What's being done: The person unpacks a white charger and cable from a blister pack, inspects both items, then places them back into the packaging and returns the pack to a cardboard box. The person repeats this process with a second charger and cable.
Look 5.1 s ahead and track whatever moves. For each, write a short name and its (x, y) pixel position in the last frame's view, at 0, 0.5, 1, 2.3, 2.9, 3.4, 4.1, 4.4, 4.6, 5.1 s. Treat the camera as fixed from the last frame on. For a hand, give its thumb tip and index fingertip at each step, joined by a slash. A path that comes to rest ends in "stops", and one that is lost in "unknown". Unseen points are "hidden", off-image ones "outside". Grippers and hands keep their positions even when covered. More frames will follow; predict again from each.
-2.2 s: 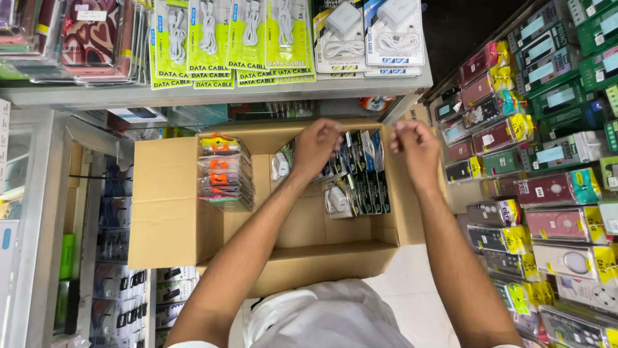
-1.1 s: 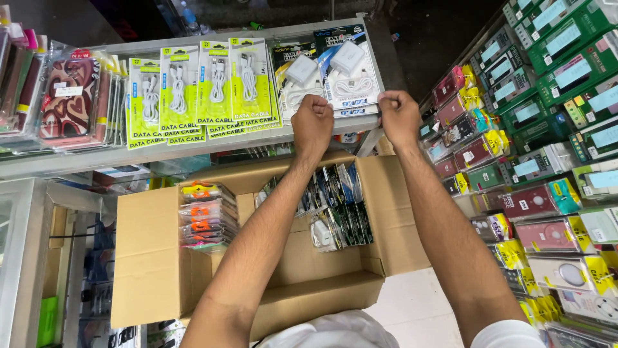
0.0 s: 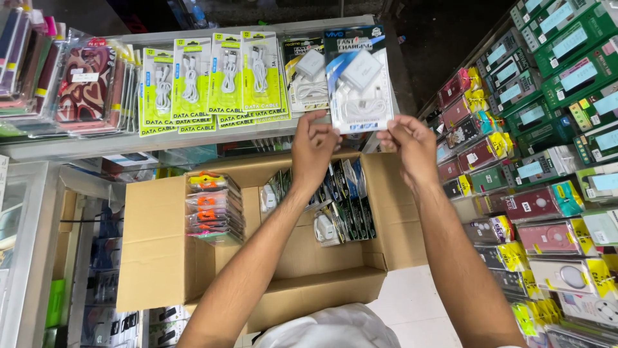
blue and white fast charging backing card: (358, 79) (283, 189) (251, 252) (269, 246) (296, 257) (306, 288) (261, 269) (277, 259) (282, 255) (279, 262)
clear plastic blister tray: (361, 87) (289, 196) (257, 258) (280, 243) (300, 232) (315, 223) (333, 226) (333, 239) (331, 241) (323, 239)
white USB wall charger: (361, 71) (288, 180) (252, 245) hidden hidden (315, 220) (338, 213) (335, 225) (334, 228) (325, 227)
coiled white USB cable: (365, 108) (298, 217) (266, 278) hidden hidden hidden (334, 246) (332, 259) (332, 262) (323, 262)
left hand: (334, 133)/(323, 115) (243, 210)/(274, 191) (221, 263)/(255, 247) (273, 278)/(267, 248) (315, 307)/(298, 262) (312, 335)/(316, 290) (253, 289)/(248, 280) (268, 256)/(264, 250) (274, 252)/(270, 248) (262, 255)/(256, 246)
right hand: (392, 123)/(389, 119) (330, 222)/(326, 218) (300, 277)/(297, 272) (299, 239)/(282, 235) (327, 240)/(306, 237) (341, 225)/(312, 215) (364, 215)/(338, 200) (367, 231)/(333, 211) (363, 234)/(332, 216) (349, 231)/(326, 220)

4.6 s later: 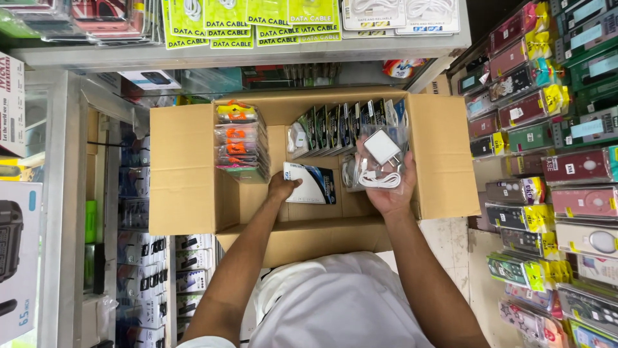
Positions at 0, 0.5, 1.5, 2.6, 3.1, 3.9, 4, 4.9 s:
blue and white fast charging backing card: (310, 184) (310, 186) (290, 175) stops
clear plastic blister tray: (380, 158) (367, 158) (339, 171) (318, 180) (310, 181) (318, 185) stops
white USB wall charger: (381, 147) (369, 148) (339, 162) (317, 169) (300, 169) (311, 162) (317, 160) (343, 163)
coiled white USB cable: (379, 179) (365, 180) (344, 192) (325, 194) (317, 193) stops
left hand: (301, 181)/(296, 177) (291, 179)/(286, 170) (332, 196)/(332, 185) (323, 180)/(305, 157) (304, 179)/(291, 167) (294, 167)/(310, 161) (298, 162)/(318, 157) (331, 183)/(324, 140)
right hand: (415, 154)/(379, 135) (395, 153)/(369, 142) (366, 157)/(342, 157) (336, 165)/(327, 166) (327, 168)/(321, 171) (336, 162)/(329, 153) (341, 161)/(338, 142) (346, 181)/(351, 147)

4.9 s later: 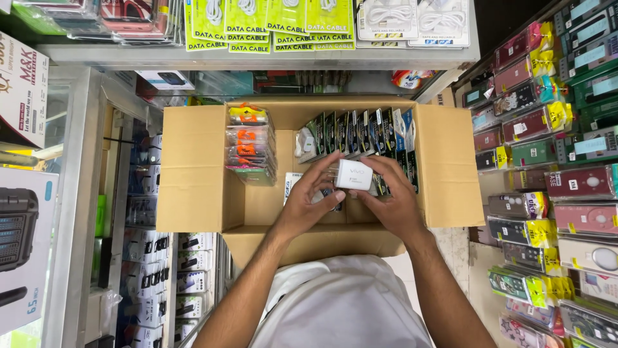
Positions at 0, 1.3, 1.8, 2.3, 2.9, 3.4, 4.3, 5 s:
left hand: (341, 194)/(336, 152) (342, 186)/(338, 161) (350, 198)/(345, 151) (350, 193)/(346, 163) (341, 183)/(336, 163) (347, 186)/(340, 167) (357, 187)/(353, 168) (366, 193)/(352, 158)
right hand: (356, 193)/(362, 160) (371, 181)/(366, 173) (375, 175)/(360, 180) (380, 170)/(358, 184) (361, 188)/(365, 159) (366, 178)/(364, 162) (364, 177)/(361, 154) (372, 160)/(352, 159)

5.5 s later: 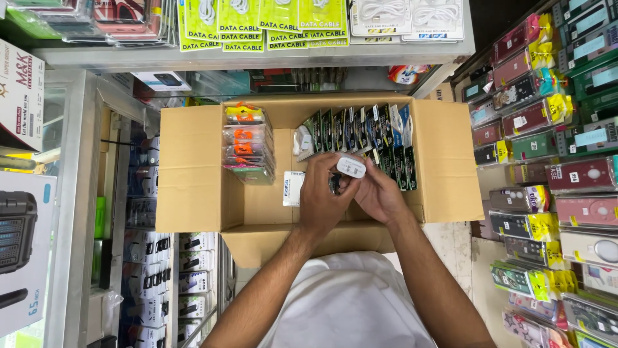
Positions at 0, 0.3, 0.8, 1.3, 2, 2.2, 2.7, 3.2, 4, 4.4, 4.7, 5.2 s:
clear plastic blister tray: hidden hidden hidden hidden hidden (324, 191) (320, 188) (321, 186) (317, 173) (313, 173) (312, 178) (316, 181)
white USB wall charger: (351, 167) (345, 160) (336, 156) (338, 158) (355, 161) (365, 162) (369, 163) (372, 162) (374, 158) (372, 159) (370, 162) (366, 167)
coiled white USB cable: (329, 198) (329, 198) (329, 198) (329, 198) (329, 198) (329, 198) (326, 192) (328, 191) (328, 180) (326, 179) stops
left hand: (356, 178)/(337, 157) (354, 174)/(333, 147) (317, 157)/(337, 149) (318, 158)/(342, 152) (334, 175)/(340, 153) (324, 178)/(324, 173) (314, 199)/(312, 198) (317, 196)/(319, 194) (317, 189)/(319, 185) (314, 194)/(316, 186) (322, 189)/(320, 183) (321, 186)/(323, 180)
right hand: (371, 160)/(346, 159) (376, 168)/(352, 152) (363, 178)/(357, 158) (353, 182)/(357, 156) (356, 169)/(368, 150) (368, 169)/(378, 151) (375, 170)/(384, 151) (378, 168)/(385, 150) (382, 164)/(386, 147) (380, 164)/(384, 148) (377, 166)/(381, 150) (373, 170)/(377, 155)

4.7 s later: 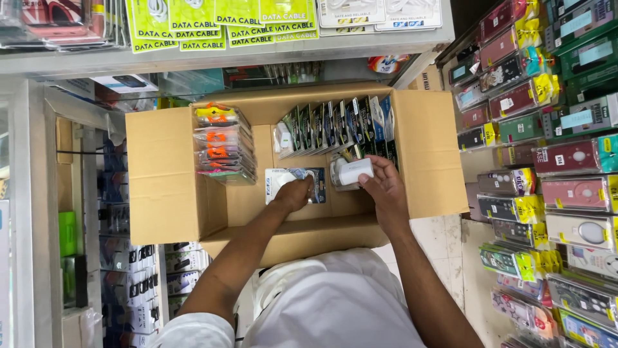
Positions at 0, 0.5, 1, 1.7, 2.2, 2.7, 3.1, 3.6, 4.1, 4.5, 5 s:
clear plastic blister tray: (299, 184) (303, 188) (304, 192) (306, 195) (308, 191) (303, 202) (303, 202) hidden hidden hidden hidden
white USB wall charger: (355, 171) (352, 176) (346, 182) (323, 194) (323, 204) (339, 181) (344, 174) (328, 186) (335, 179) (322, 183) (306, 187)
coiled white USB cable: (308, 190) (308, 188) (307, 188) (307, 191) (304, 187) (307, 175) (309, 177) (308, 184) (317, 177) (303, 177) (272, 189)
left hand: (310, 194)/(308, 188) (308, 192)/(310, 186) (308, 181)/(301, 180) (308, 184)/(300, 183) (300, 179)/(297, 178) (278, 173)/(282, 174) (280, 167)/(284, 168) (301, 168)/(302, 168) (314, 185)/(313, 160) (304, 175)/(309, 167) (265, 174)/(276, 170)
right hand: (363, 176)/(366, 158) (359, 180)/(362, 162) (352, 184)/(351, 166) (322, 188)/(317, 185) (320, 202)/(320, 198) (334, 180)/(331, 171) (329, 179)/(330, 162) (310, 198)/(315, 176) (317, 186)/(319, 173) (307, 186)/(308, 176) (303, 179)/(309, 179)

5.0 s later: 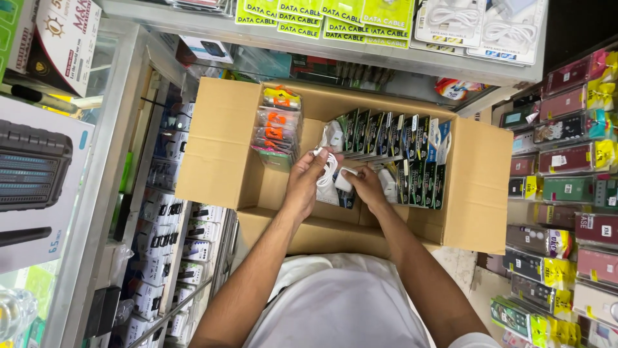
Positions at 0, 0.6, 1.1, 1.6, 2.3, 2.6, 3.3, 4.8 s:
coiled white USB cable: (326, 167) (345, 168) (359, 162) (384, 161) (395, 172) (393, 176) (389, 177) (389, 173)
left hand: (323, 152)/(333, 152) (337, 152)/(348, 150) (348, 146)/(359, 146) (372, 152)/(377, 148) (383, 172)/(388, 162) (384, 176)/(389, 166) (379, 177)/(384, 166) (376, 173)/(381, 166)
right hand: (345, 171)/(350, 173) (339, 180)/(338, 183) (379, 167)/(367, 163) (377, 183)/(394, 163) (397, 187)/(397, 175) (399, 184)/(401, 184) (403, 186)/(393, 186) (400, 176)/(410, 161)

